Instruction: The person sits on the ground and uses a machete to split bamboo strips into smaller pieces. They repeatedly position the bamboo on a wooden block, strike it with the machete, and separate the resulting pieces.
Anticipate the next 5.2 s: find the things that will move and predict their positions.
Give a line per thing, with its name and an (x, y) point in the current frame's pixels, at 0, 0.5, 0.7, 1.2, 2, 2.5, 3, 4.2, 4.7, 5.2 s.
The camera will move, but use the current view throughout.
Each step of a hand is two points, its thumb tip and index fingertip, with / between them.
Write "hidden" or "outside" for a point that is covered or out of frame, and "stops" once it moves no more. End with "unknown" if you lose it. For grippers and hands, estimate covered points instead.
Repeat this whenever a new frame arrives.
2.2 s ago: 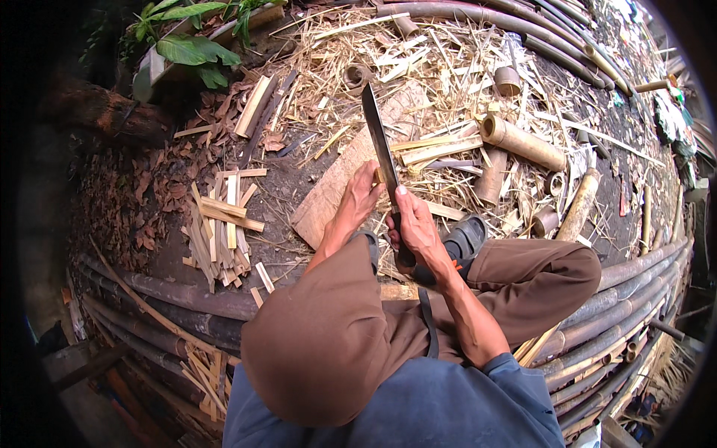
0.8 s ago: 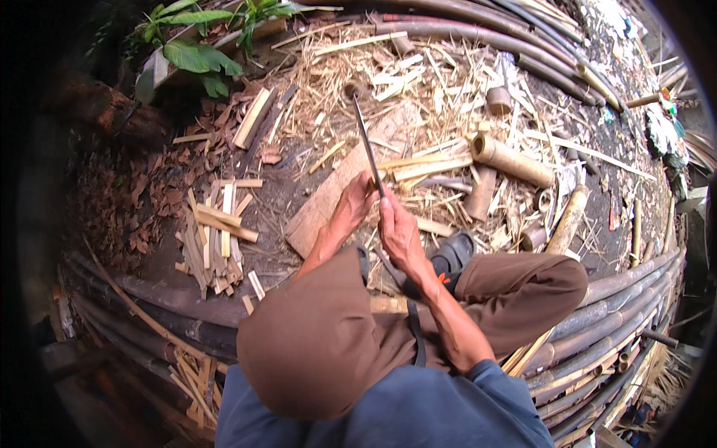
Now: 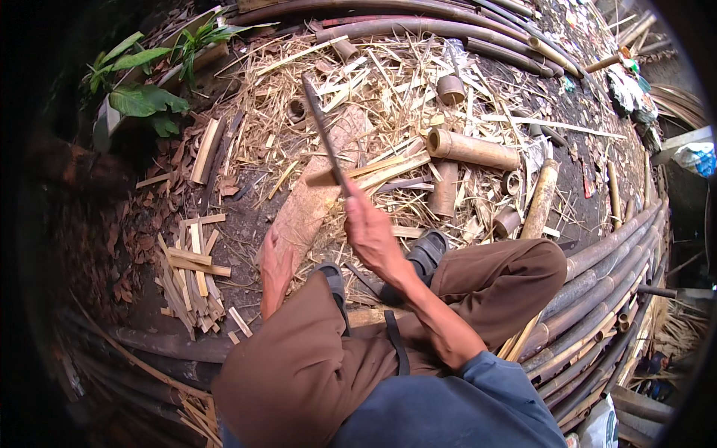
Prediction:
machete with black handle: (334, 162) (321, 179) (328, 186) (334, 182) (328, 210) (325, 238) (312, 232) (335, 231) (352, 228) (355, 224)
pale bamboo strip: (324, 178) (328, 200) (331, 187) (339, 203) (331, 201) (251, 171) (285, 205) (299, 209) (251, 220) (189, 268)
left hand: (294, 244)/(274, 222) (296, 222)/(282, 204) (332, 191)/(324, 169) (342, 177)/(336, 166) (341, 174)/(331, 172) (218, 163)/(219, 164) (260, 208)/(260, 208) (285, 212)/(292, 218) (223, 250)/(230, 243) (264, 238)/(256, 238)
right hand: (353, 201)/(347, 180) (336, 209)/(338, 196) (330, 216)/(335, 192) (343, 208)/(344, 204) (347, 221)/(347, 215) (340, 262)/(345, 246) (328, 261)/(328, 242) (346, 249)/(350, 254) (363, 242)/(363, 250) (366, 241)/(370, 251)

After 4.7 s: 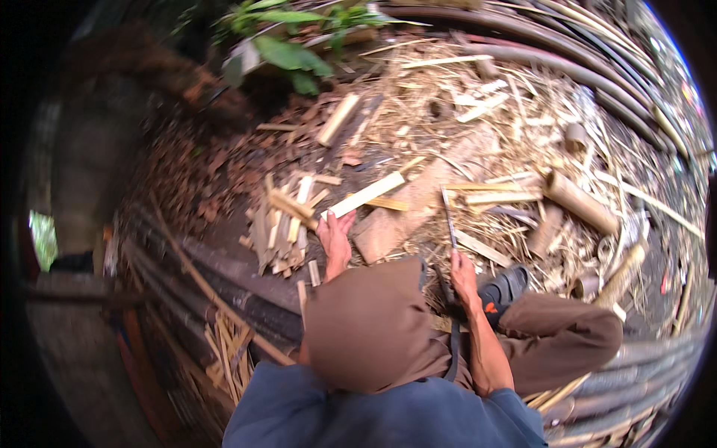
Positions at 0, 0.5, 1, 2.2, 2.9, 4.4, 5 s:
machete with black handle: (451, 235) (455, 233) (459, 234) (446, 201) (446, 194) (459, 179) (457, 227)
pale bamboo strip: (364, 195) (288, 215) stops
split yellow bamboo strip: (382, 203) (382, 203) (383, 193) (439, 208) (439, 204) (443, 194) (445, 230)
left hand: (328, 211)/(336, 208) (367, 216)/(359, 214) (372, 189)/(367, 188) (436, 197)/(439, 211) (438, 195)/(440, 210) (410, 191)/(419, 181) (452, 268)/(462, 254)
right hand: (456, 251)/(453, 259) (459, 251)/(459, 262) (458, 255)/(459, 259) (454, 219)/(445, 234) (454, 218)/(440, 216) (459, 227)/(460, 207) (457, 269)/(459, 267)

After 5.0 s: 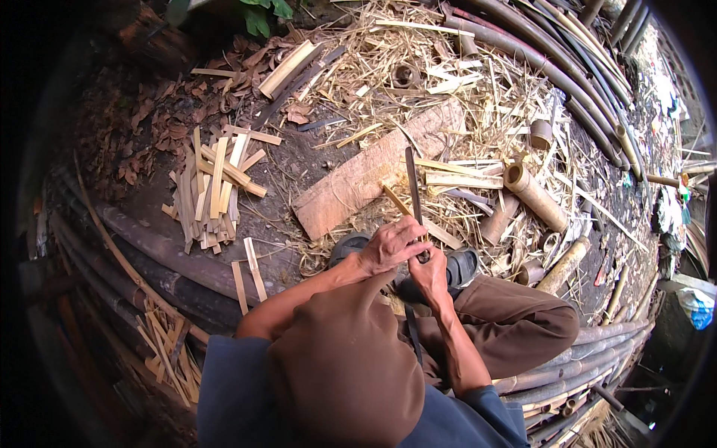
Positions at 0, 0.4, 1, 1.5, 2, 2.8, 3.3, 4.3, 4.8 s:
machete with black handle: (417, 207) (420, 215) (410, 210) (391, 190) (405, 209) (396, 198) (384, 198) (371, 199) (438, 229)
split yellow bamboo strip: (404, 209) (403, 209) (404, 213) (392, 203) (398, 210) (426, 237) (402, 203) (393, 201) (388, 205)
left hand: (412, 253)/(428, 241) (426, 258)/(426, 246) (423, 261)/(428, 255) (432, 248)/(424, 240) (443, 262)/(427, 257) (443, 258)/(448, 247) (421, 245)/(409, 240) (425, 248)/(410, 235) (418, 251)/(404, 238)
right hand: (413, 252)/(414, 250) (417, 260)/(419, 264) (412, 254)/(410, 253) (402, 251)/(404, 244) (410, 266)/(411, 258) (413, 245)/(411, 234) (417, 233)/(422, 230) (409, 225)/(414, 223) (475, 234)/(476, 235)

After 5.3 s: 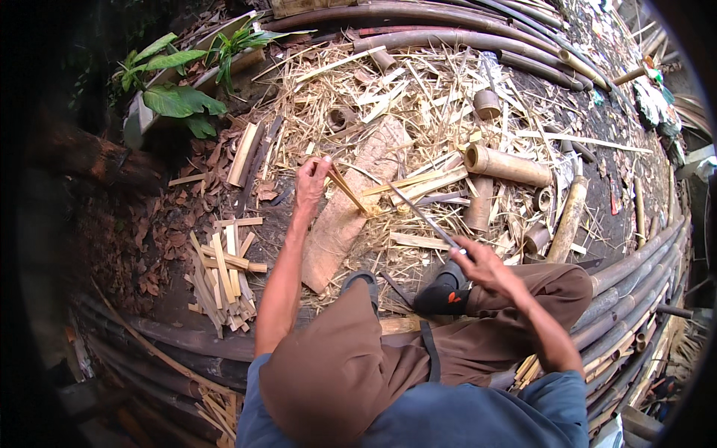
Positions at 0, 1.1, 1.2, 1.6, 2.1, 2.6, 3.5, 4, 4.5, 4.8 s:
machete with black handle: (431, 224) (396, 216) (397, 221) (377, 203) (378, 215) (379, 210) (383, 220) (368, 213) (383, 238) (363, 240)
split yellow bamboo strip: (347, 190) (359, 182) (356, 182) (367, 186) (366, 190) (374, 172) (374, 181) (346, 197) (329, 227) (334, 228)
left hand: (327, 159)/(330, 171) (353, 174)/(350, 171) (351, 174)/(348, 170) (364, 184)/(364, 176) (380, 184)/(365, 183) (380, 180)/(370, 175) (380, 189)/(386, 183) (346, 189)/(345, 173) (312, 221)/(318, 221) (315, 224)/(325, 228)
right hand: (454, 251)/(452, 241) (418, 244)/(416, 249) (421, 252)/(418, 255) (393, 224)/(394, 234) (387, 237)/(392, 236) (387, 235)/(392, 228) (392, 238)/(400, 236) (380, 237)/(388, 234) (386, 253)/(391, 245) (370, 262)/(378, 263)

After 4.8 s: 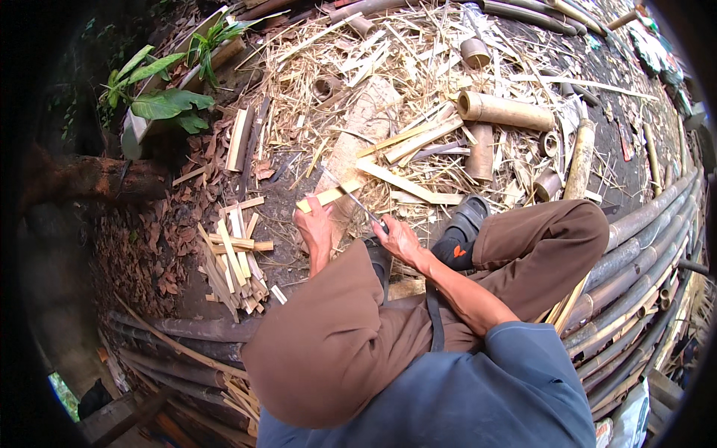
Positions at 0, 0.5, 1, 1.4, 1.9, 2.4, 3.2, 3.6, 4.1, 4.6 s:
machete with black handle: (358, 203) (374, 198) (377, 199) (376, 210) stops
split yellow bamboo strip: (329, 195) (329, 196) (242, 229) (241, 252) stops
thin bamboo slat: (395, 181) (395, 181) (395, 181) (395, 181) (396, 194) (371, 185) (398, 154) (359, 173) (349, 195) (241, 250)
left hand: (309, 193)/(321, 197) (314, 190)/(323, 194) (253, 214)/(242, 200) (359, 175)/(357, 160) (354, 184)/(354, 170) (366, 184)/(356, 172) (355, 206)/(356, 204) (370, 180)/(369, 172) (352, 191)/(361, 193) (223, 254)/(215, 255)
right hand: (370, 225)/(380, 225) (381, 222)/(389, 223) (388, 223)/(394, 228) (385, 224)/(395, 227) (391, 218)/(396, 211) (399, 199)/(401, 191) (395, 183)/(398, 176) (377, 198)/(373, 213) (372, 164)/(369, 167) (409, 193)/(412, 196)

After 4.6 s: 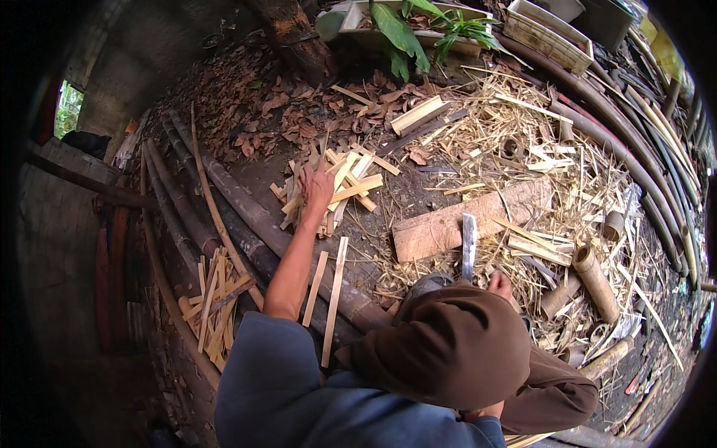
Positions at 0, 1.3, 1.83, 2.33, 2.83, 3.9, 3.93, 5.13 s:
machete with black handle: (468, 252) (463, 261) (516, 256) (516, 233) (503, 224) (478, 217) (477, 218) (447, 221)
thin bamboo slat: (356, 188) (339, 179) stops
dark-skinned bamboo piece: (540, 251) (545, 249) (511, 200) (485, 219) (488, 224) (492, 221) (494, 222) (472, 218)
left hand: (336, 174)/(327, 168) (513, 249)/(516, 243) (500, 210)/(502, 208) (484, 222)/(485, 215) (489, 233)/(491, 227) (468, 222)/(472, 203) (470, 221)/(474, 204) (451, 212)/(456, 224)
right hand: (495, 275)/(493, 280) (453, 290)/(460, 292) (498, 279)/(500, 282) (505, 269)/(502, 269) (499, 257)/(495, 262) (475, 251)/(481, 250) (474, 251)/(480, 250) (470, 248)/(475, 245)

